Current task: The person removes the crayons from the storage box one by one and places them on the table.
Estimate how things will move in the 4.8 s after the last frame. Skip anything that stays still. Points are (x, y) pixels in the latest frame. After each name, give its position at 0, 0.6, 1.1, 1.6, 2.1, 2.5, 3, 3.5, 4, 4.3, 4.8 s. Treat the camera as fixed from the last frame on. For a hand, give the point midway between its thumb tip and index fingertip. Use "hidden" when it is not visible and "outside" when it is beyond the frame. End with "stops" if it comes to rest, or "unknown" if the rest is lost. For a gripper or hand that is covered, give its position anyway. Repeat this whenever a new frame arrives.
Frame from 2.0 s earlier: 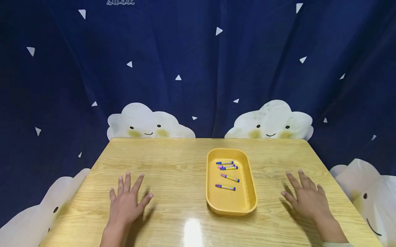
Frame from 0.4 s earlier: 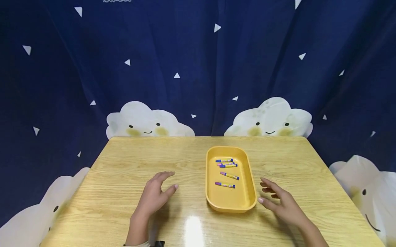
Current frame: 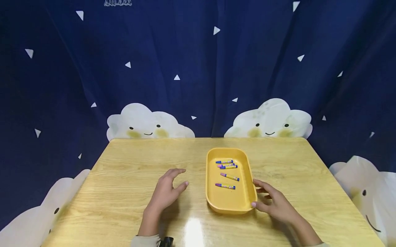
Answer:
blue crayon with yellow wrapper: (225, 162) (225, 162) (225, 162) (225, 162) (225, 162) (225, 162) (228, 162) (231, 162) (233, 162) stops
left hand: (189, 176) (200, 169) (210, 162) (216, 155) (225, 155) (230, 155) (232, 155) (234, 158) (234, 160) (234, 163) (236, 166)

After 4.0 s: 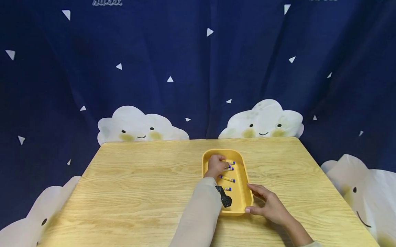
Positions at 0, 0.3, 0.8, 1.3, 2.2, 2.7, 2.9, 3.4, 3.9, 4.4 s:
blue crayon with yellow wrapper: (229, 164) (229, 165) (229, 166) (232, 165) (236, 164) (221, 161) (214, 160) (197, 160) (190, 164) (190, 167)
left hand: (229, 161) (229, 164) (231, 167) (233, 166) (235, 165) (222, 161) (216, 160) (199, 160) (192, 164) (192, 166)

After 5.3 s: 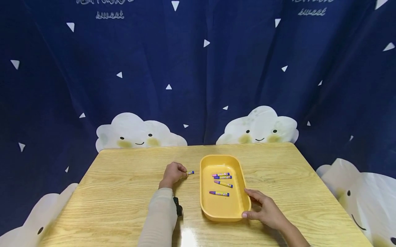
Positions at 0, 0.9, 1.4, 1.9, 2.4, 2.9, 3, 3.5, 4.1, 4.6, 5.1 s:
pink crayon with yellow wrapper: (221, 174) (221, 174) (221, 174) (221, 174) (221, 174) (221, 174) (221, 174) (228, 173) (227, 175) (228, 175) (230, 170)
left hand: (189, 174) (203, 160) (214, 159) (222, 161) (228, 166) (228, 169) (228, 170) (227, 173) (227, 176) (227, 177) (229, 172)

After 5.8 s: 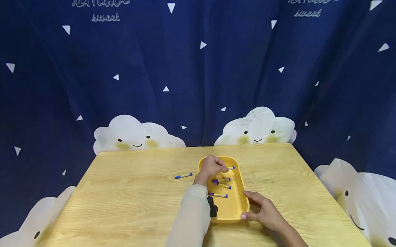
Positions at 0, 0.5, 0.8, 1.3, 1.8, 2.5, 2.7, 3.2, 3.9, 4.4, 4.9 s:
pink crayon with yellow wrapper: (228, 168) (221, 167) (218, 168) (208, 169) (196, 172) (182, 179) (181, 180) (180, 184) stops
left hand: (229, 168) (222, 168) (219, 170) (209, 170) (198, 173) (183, 180) (182, 181) (181, 184) (181, 184) (183, 171) (199, 166)

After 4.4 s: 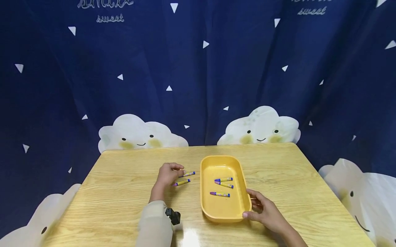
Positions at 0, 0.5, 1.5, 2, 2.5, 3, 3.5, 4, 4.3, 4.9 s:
dark blue crayon with yellow wrapper: (223, 180) (223, 180) (223, 180) (223, 180) (227, 178) (227, 179) (230, 176) (231, 172) (230, 170) (219, 172)
left hand: (186, 170) (201, 165) (226, 170) (228, 173) (228, 177) (225, 180) (229, 177) (230, 173) (229, 172) (219, 174)

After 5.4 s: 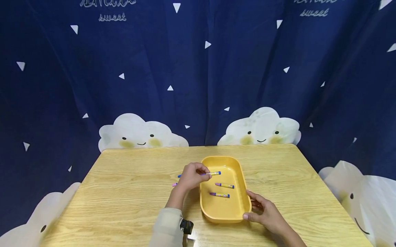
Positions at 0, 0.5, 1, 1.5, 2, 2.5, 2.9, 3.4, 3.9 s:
dark blue crayon with yellow wrapper: (212, 174) (198, 178) (189, 183) (181, 187) (179, 189) (180, 190) stops
left hand: (211, 175) (199, 179) (189, 185) (181, 188) (181, 190) (180, 192) (180, 188) (192, 173) (215, 167)

